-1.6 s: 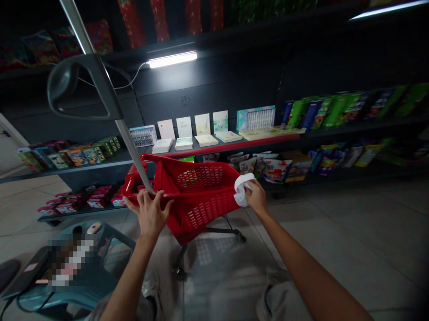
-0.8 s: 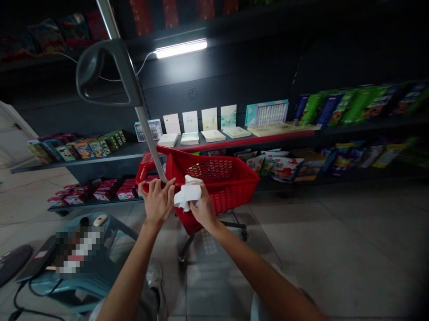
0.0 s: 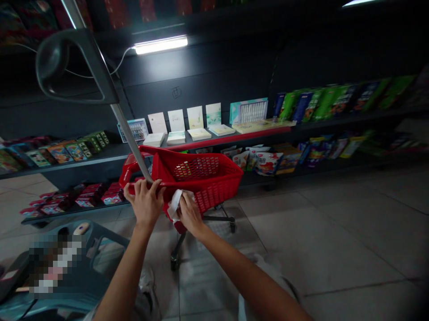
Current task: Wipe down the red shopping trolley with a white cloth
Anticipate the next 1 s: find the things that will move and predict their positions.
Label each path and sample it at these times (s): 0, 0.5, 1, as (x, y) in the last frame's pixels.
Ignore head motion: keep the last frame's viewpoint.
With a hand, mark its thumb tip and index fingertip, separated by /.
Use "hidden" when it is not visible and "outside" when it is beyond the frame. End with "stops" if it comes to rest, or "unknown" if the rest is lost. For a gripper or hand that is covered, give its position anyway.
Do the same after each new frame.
white cloth: (178, 202) (217, 187) (204, 198)
right hand: (179, 206)/(176, 195) (222, 188)/(219, 180) (204, 199)/(206, 195)

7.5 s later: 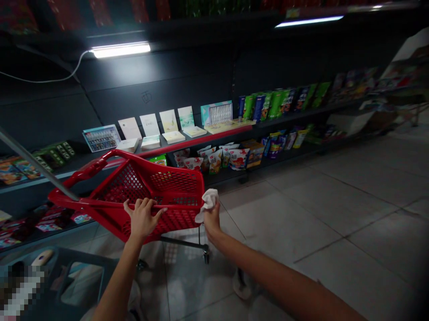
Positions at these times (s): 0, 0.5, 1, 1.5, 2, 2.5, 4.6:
red shopping trolley: (147, 202) (148, 199) (150, 206) (160, 216) (173, 223) stops
white cloth: hidden (211, 201) (210, 184) (199, 188) (196, 196) (194, 194) hidden
left hand: (161, 207)/(157, 207) (162, 209)/(158, 208) (151, 216)/(153, 218) (135, 213)/(137, 231) (145, 210)/(139, 197) (140, 206)/(135, 190) (142, 209)/(134, 194)

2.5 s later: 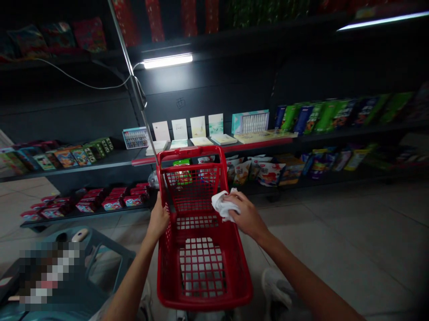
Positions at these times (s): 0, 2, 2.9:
white cloth: (224, 204) hidden (207, 177)

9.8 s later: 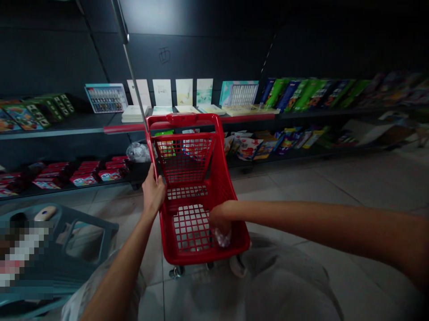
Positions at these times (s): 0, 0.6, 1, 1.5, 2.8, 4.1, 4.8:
red shopping trolley: (193, 194) (193, 194) (189, 189) (191, 181) (186, 173) (191, 180) (207, 172)
white cloth: (222, 236) (208, 191) (213, 233) (190, 199) (183, 202) (235, 182) (179, 216)
left hand: (161, 176)/(156, 161) (159, 176)/(154, 161) (158, 169)/(151, 157) (214, 214)/(208, 210) (184, 224)/(181, 222) (168, 219)/(160, 229) (172, 207)/(168, 213)
right hand: (200, 208)/(199, 201) (206, 190)/(205, 189) (210, 227)/(206, 223) (197, 206)/(191, 202) (185, 205)/(177, 200) (230, 183)/(234, 178) (181, 220)/(173, 219)

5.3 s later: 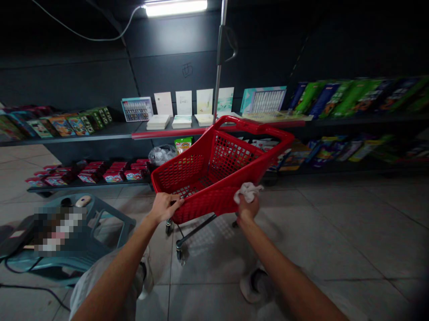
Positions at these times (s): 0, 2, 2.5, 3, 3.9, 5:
red shopping trolley: (211, 178) (209, 179) (207, 175) (206, 172) (193, 169) (186, 171)
white cloth: (247, 193) (241, 197) (253, 193) (248, 188) (238, 177) (211, 198)
left hand: (183, 200)/(174, 209) (176, 199)/(172, 208) (182, 196)/(183, 192) (180, 190)/(177, 191) (194, 181)/(193, 168) (194, 178)/(193, 164)
right hand: (240, 193)/(244, 190) (244, 193)/(248, 192) (250, 189)/(251, 186) unknown

